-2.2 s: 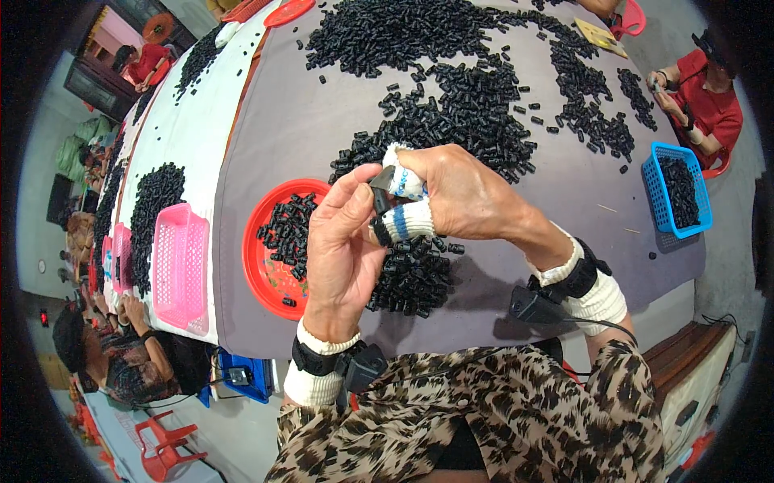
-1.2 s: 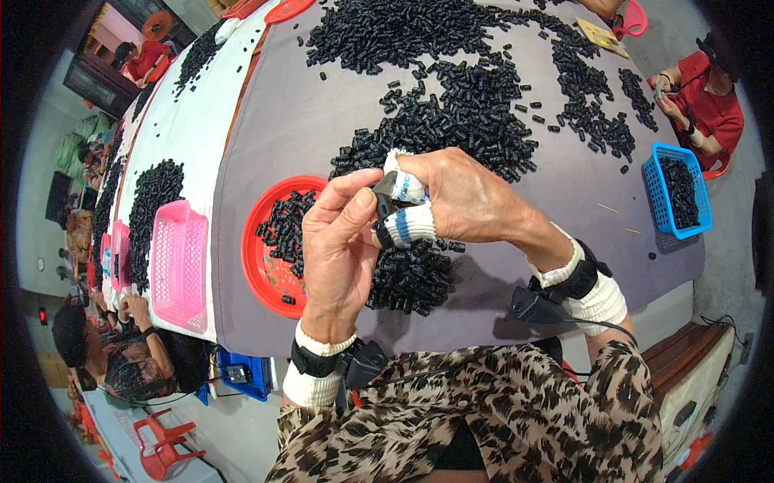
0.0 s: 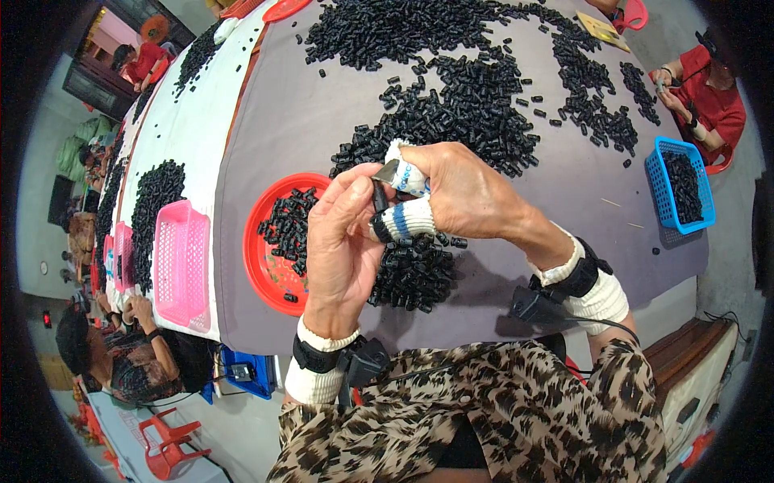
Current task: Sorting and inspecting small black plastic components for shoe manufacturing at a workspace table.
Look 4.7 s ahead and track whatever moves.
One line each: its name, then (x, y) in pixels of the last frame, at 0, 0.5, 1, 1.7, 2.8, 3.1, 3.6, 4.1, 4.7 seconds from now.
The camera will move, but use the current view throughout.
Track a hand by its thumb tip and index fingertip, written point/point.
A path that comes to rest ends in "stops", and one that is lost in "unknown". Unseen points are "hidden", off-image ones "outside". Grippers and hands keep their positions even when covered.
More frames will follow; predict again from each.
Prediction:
small metal trimming blade: (387, 171) (383, 183) (384, 187) (386, 186) (389, 190) (388, 191) (386, 179) (388, 178) (377, 190)
small black plastic component: (380, 197) (379, 205) (382, 208) (382, 209) (385, 212) (383, 211) (374, 195) (377, 202) (376, 210)
left hand: (360, 184)/(371, 167) (359, 191)/(370, 171) (361, 193)/(371, 174) (358, 196)/(369, 176) (364, 197)/(375, 178) (362, 191)/(374, 172) (368, 197)/(371, 173) (353, 192)/(371, 168) (355, 202)/(367, 177)

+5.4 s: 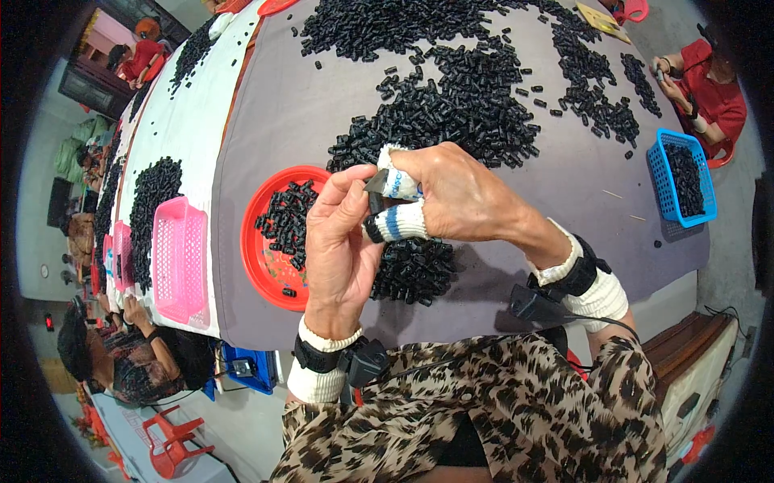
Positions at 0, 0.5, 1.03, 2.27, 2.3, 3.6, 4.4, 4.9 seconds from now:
small metal trimming blade: (377, 181) (379, 186) (383, 181) (384, 192) (384, 193) (386, 189) (390, 172) (388, 180)
left hand: (352, 195)/(363, 167) (355, 192)/(364, 170) (353, 191)/(365, 168) (364, 193)/(371, 174) (363, 194)/(372, 174) (362, 198)/(374, 172) (354, 183)/(368, 161) (368, 195)/(366, 172)

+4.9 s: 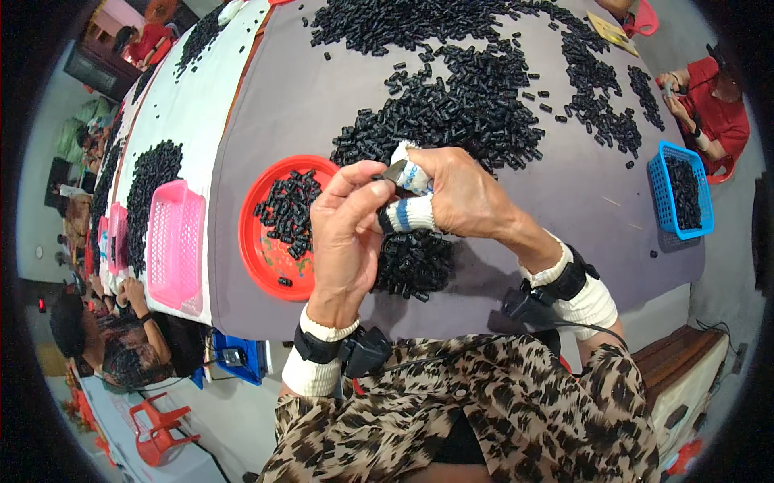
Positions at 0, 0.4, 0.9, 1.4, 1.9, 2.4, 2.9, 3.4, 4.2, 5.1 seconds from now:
small metal trimming blade: (394, 170) (451, 149) (465, 170) (466, 175) (371, 142) (325, 130) (353, 119) (369, 128) (407, 134) (405, 136)
small black plastic component: (381, 185) (356, 222) (337, 252) (337, 252) hidden hidden hidden hidden hidden hidden
small black plastic component: hidden hidden hidden hidden (333, 163) (310, 159) (329, 160) (345, 170) (364, 158) (371, 164)
left hand: (373, 184)/(372, 162) (292, 206)/(287, 193) (404, 230)/(408, 219) (409, 225)/(414, 215) (310, 164)/(324, 136) (284, 163)/(299, 134) (310, 157)/(324, 131) (320, 157)/(336, 153) (337, 167)/(353, 144) (343, 151)/(362, 133)
right hand: (383, 219)/(401, 195) (446, 171)/(445, 172) (463, 190)/(470, 194) (461, 196)/(468, 196) (364, 194)/(380, 165) (322, 192)/(340, 159) (338, 174)/(356, 147) (364, 163)/(354, 138) (386, 169)/(382, 142) (374, 186)/(388, 155)

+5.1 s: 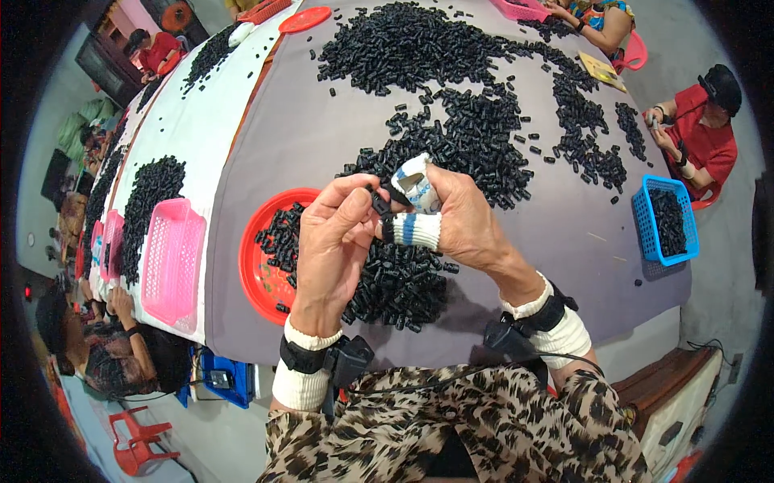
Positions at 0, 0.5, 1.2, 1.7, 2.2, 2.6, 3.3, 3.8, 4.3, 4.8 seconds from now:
small metal trimming blade: (410, 181) (409, 180) (389, 190) (389, 198) (398, 185) (403, 185) (403, 184) (394, 192) (389, 197) (389, 199)
left hand: (357, 191)/(372, 176) (356, 192)/(375, 169) (361, 195)/(378, 180) (369, 193)/(385, 181) (367, 197)/(382, 180) (381, 194)/(387, 176) (372, 201)/(385, 175) (363, 205)/(378, 176) stops
right hand: (382, 224)/(394, 196) (385, 217)/(395, 198) (383, 238)/(400, 211) (383, 239)/(395, 216) (386, 232)/(403, 209) (388, 233)/(408, 205) (391, 229)/(408, 203) (391, 234)/(410, 211) (394, 241)/(406, 218) (390, 242)/(408, 219)

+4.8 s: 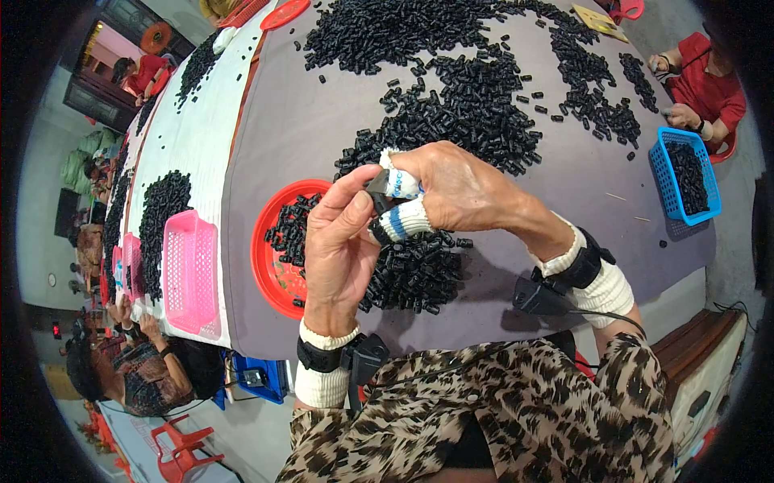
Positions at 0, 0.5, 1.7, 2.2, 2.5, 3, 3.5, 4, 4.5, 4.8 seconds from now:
small metal trimming blade: (379, 182) (381, 190) (386, 184) (383, 182) (383, 185) (386, 178) (384, 182) (388, 188) (408, 185) (420, 197)
small black plastic component: (379, 202) (378, 210) (381, 201) (381, 202) (383, 205) (378, 198) (381, 200) (386, 198) (390, 196) (407, 213)
right hand: (385, 229)/(404, 201) (387, 226)/(402, 201) (390, 229)/(408, 203) (389, 230)/(409, 202) (389, 229)/(408, 202) (390, 225)/(406, 200) (391, 226)/(409, 200) (397, 227)/(414, 205) (399, 229)/(414, 200) (405, 241)/(420, 215)

